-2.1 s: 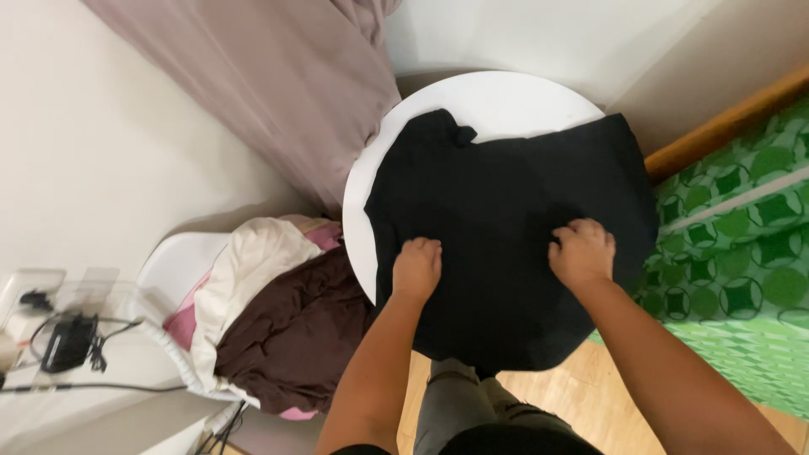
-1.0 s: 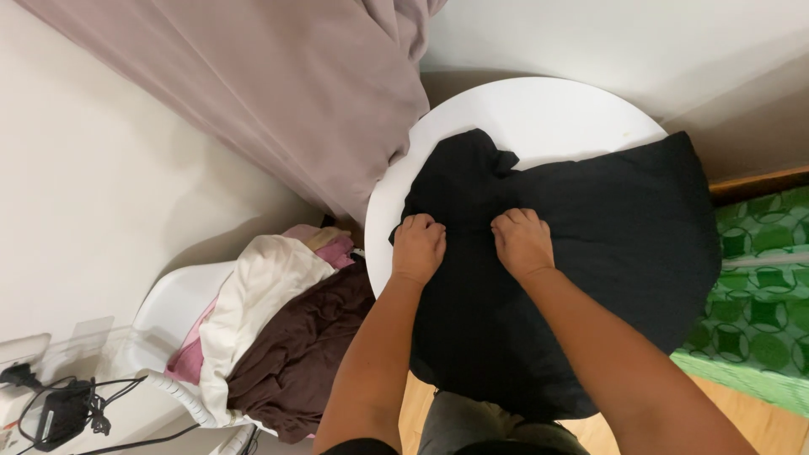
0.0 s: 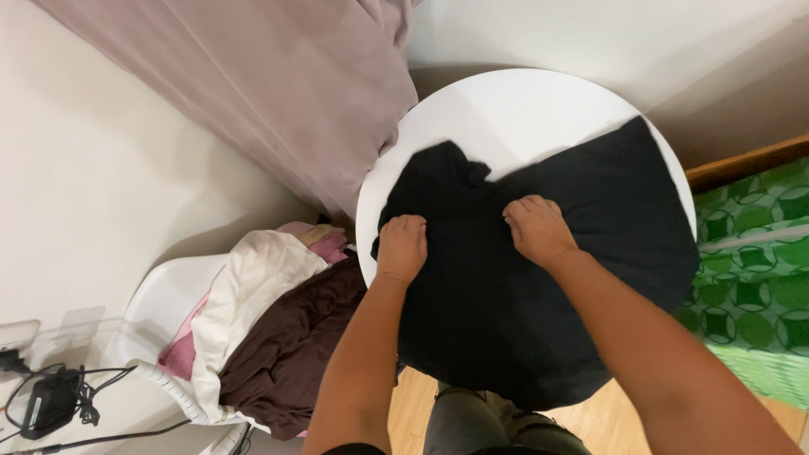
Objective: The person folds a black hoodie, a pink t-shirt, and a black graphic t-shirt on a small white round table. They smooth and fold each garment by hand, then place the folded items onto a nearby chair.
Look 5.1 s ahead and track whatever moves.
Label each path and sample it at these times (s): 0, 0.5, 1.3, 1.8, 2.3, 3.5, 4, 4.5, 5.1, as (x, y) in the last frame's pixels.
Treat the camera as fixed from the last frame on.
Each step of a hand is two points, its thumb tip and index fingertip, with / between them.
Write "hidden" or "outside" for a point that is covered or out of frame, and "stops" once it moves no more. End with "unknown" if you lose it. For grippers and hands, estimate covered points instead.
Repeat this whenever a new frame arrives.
black graphic t-shirt: (528, 268) (504, 268) (516, 294) (527, 83) (523, 198) (517, 215) (529, 228) (528, 234) (526, 234)
left hand: (423, 228)/(422, 224) (391, 237)/(389, 234) (382, 232)/(362, 221) (234, 175)/(252, 146) (378, 294)/(387, 291) (517, 281)/(514, 276) (460, 273)/(435, 243) (429, 221)/(429, 207) (466, 203)/(463, 174)
right hand: (511, 220)/(509, 215) (551, 214)/(545, 202) (619, 223)/(616, 210) outside (657, 267)/(646, 258) (654, 263)/(659, 256) (584, 289)/(608, 255) (561, 259)/(579, 231) (546, 216)/(594, 194)

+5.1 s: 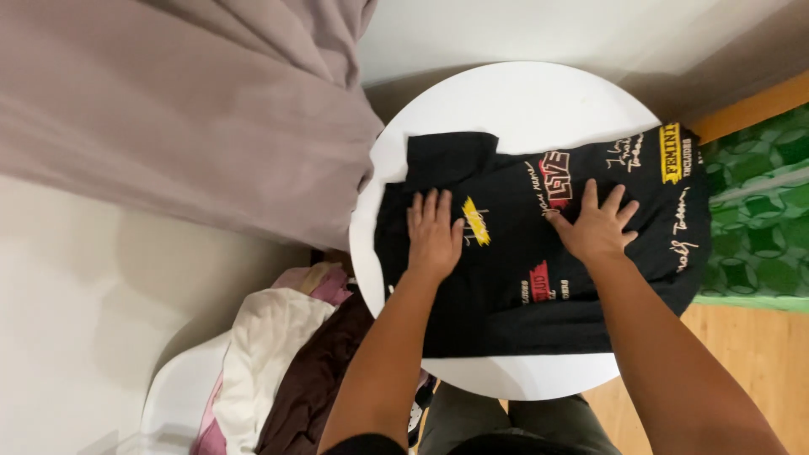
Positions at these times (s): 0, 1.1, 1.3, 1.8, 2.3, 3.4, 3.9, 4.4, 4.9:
black graphic t-shirt: (531, 240) (531, 242) (526, 247) (533, 243) (526, 242) (525, 243) (535, 246) (524, 261) (529, 263)
left hand: (460, 223)/(449, 193) (440, 312)/(430, 288) (440, 260)/(428, 241) (439, 284)/(434, 275) (431, 304)/(434, 314) (429, 320)/(408, 293) (478, 329)/(468, 291) (477, 353)/(465, 313) (477, 222)/(488, 200)
right hand: (547, 214)/(593, 177) (483, 298)/(503, 269) (486, 295)/(500, 273) (490, 292)/(502, 273) (488, 283)/(493, 291) (509, 279)/(507, 273) (505, 296)/(498, 287) (576, 301)/(572, 294) (529, 205)/(524, 198)

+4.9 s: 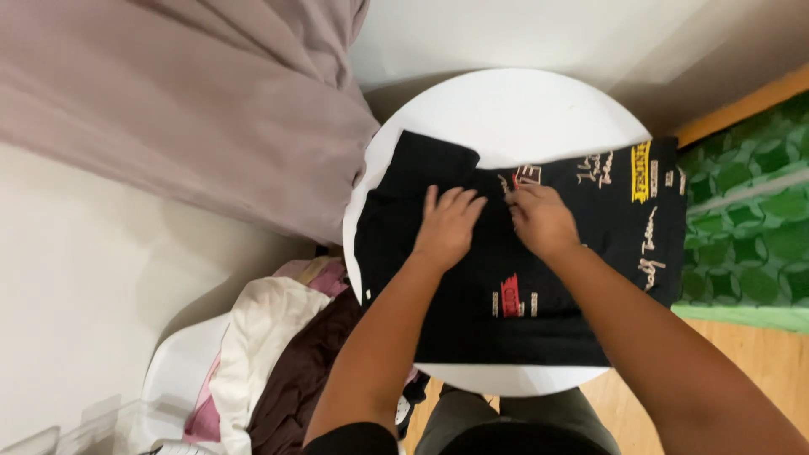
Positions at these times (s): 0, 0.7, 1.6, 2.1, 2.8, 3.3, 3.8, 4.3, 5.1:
black graphic t-shirt: (512, 259) (511, 278) (513, 290) (495, 289) (490, 275) (493, 275) (491, 270) (511, 267) (510, 265)
left hand: (465, 219)/(476, 198) (418, 200)/(415, 204) (486, 293)/(462, 254) (452, 294)/(421, 244) (533, 285)/(536, 266) (571, 268)/(571, 241) (563, 262)/(563, 232) (376, 273)/(371, 255) (441, 321)/(421, 294)
right hand: (515, 204)/(510, 197) (515, 219)/(518, 207) (519, 292)/(514, 280) (596, 253)/(595, 241) (641, 309)/(645, 288) (639, 230)/(652, 237) (562, 273)/(578, 244) (571, 249)/(582, 207) (454, 291)/(447, 284)

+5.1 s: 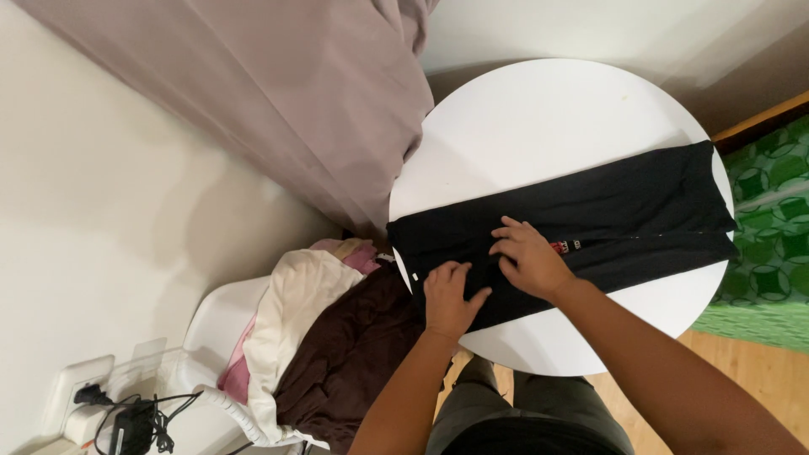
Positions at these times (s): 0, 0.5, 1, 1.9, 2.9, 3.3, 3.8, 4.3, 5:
left hand: (488, 292)/(468, 264) (464, 282)/(446, 258) (432, 243)/(412, 241) (433, 269)/(435, 254) (475, 308)/(474, 300) (438, 252)/(418, 238) (443, 265)/(432, 245) (497, 282)/(474, 246) (534, 270)/(535, 262)
right hand: (503, 260)/(496, 253) (496, 239)/(489, 235) (482, 228)/(489, 212) (504, 264)/(491, 249) (520, 269)/(512, 260) (497, 227)/(514, 213) (508, 236)/(515, 207) (542, 274)/(564, 229) (569, 279)/(556, 249)

